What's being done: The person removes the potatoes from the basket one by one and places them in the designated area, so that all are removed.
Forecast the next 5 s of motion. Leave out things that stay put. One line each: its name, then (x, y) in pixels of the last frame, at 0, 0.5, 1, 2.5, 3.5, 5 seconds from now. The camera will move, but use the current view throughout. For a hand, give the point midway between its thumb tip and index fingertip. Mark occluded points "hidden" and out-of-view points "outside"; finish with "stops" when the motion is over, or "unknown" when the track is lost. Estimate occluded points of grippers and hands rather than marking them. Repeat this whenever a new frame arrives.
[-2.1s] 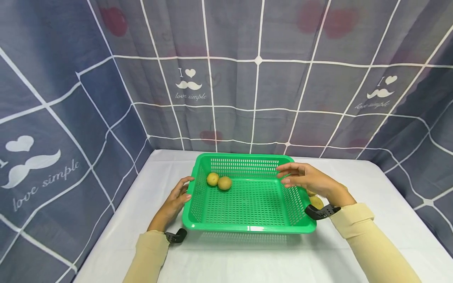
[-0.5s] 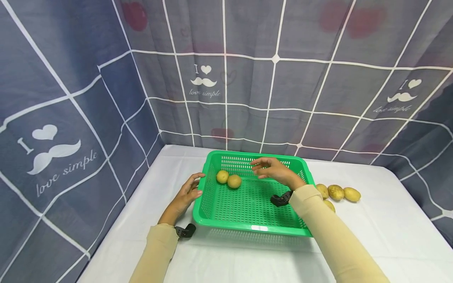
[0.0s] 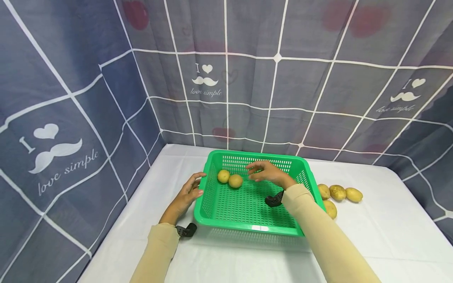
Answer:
oval yellow-brown potato: (236, 181) (236, 181) (235, 181) (236, 180) (236, 174) (259, 166)
right hand: (246, 174) (241, 178) (237, 181) (236, 182) (234, 177) (258, 168)

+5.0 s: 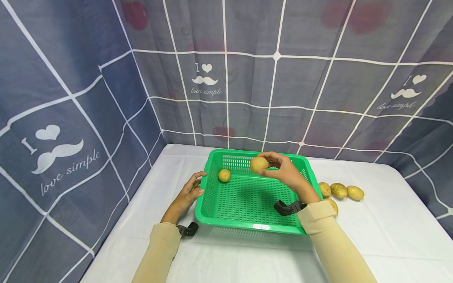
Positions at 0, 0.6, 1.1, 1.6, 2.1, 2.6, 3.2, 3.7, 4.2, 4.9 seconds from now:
oval yellow-brown potato: (259, 165) (275, 162) (286, 163) (297, 168) (309, 172) (319, 177) (330, 183) (337, 189) (344, 195) (348, 202)
right hand: (258, 166) (274, 162) (286, 164) (297, 169) (309, 173) (319, 178) (330, 184) (337, 190) (344, 196) (349, 203)

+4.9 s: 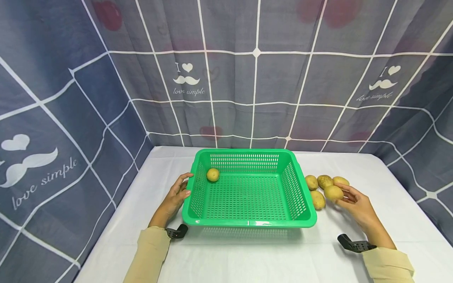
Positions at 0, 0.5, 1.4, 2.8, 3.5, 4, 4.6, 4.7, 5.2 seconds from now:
right hand: (334, 194) (336, 196) (335, 197) (333, 200) (337, 196) (336, 192) (324, 187) (323, 186) (306, 184)

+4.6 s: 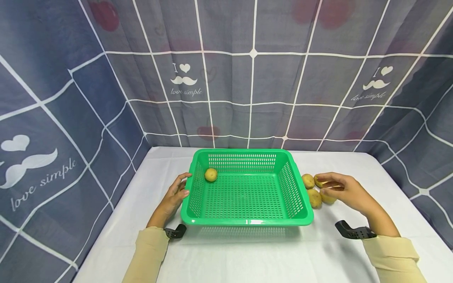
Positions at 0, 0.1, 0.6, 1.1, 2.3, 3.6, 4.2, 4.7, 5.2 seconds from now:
right hand: (321, 185) (319, 184) (302, 182) (285, 180) (254, 169) (235, 167) (227, 169) (220, 169) (215, 171)

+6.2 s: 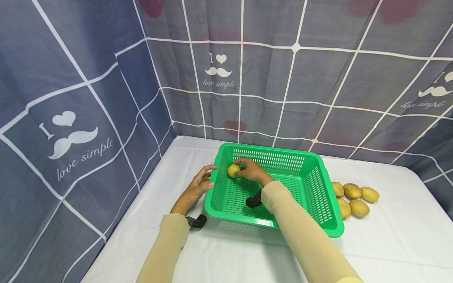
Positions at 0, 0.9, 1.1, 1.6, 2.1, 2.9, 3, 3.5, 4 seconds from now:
small round yellow potato: (234, 171) (235, 172) (236, 172) (237, 172) (239, 169) (250, 165) (252, 165) (264, 165) (276, 169)
right hand: (231, 171) (234, 173) (234, 172) (235, 171) (238, 169) (248, 166) (250, 166) (262, 166) (273, 169)

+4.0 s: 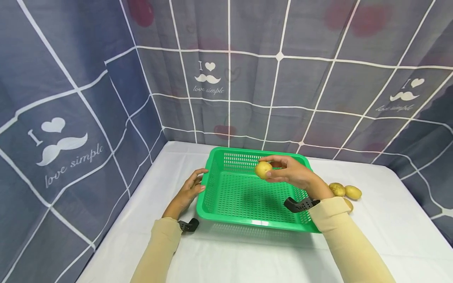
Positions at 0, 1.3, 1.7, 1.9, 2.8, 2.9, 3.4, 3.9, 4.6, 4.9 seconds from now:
small round yellow potato: (264, 170) (301, 177) (315, 179) (320, 181) (351, 189) (353, 190) (362, 197) (365, 204) (364, 207) (362, 206)
right hand: (262, 170) (299, 176) (316, 179) (322, 181) (353, 191) (356, 192) (366, 199) (371, 204) (367, 209) (362, 208)

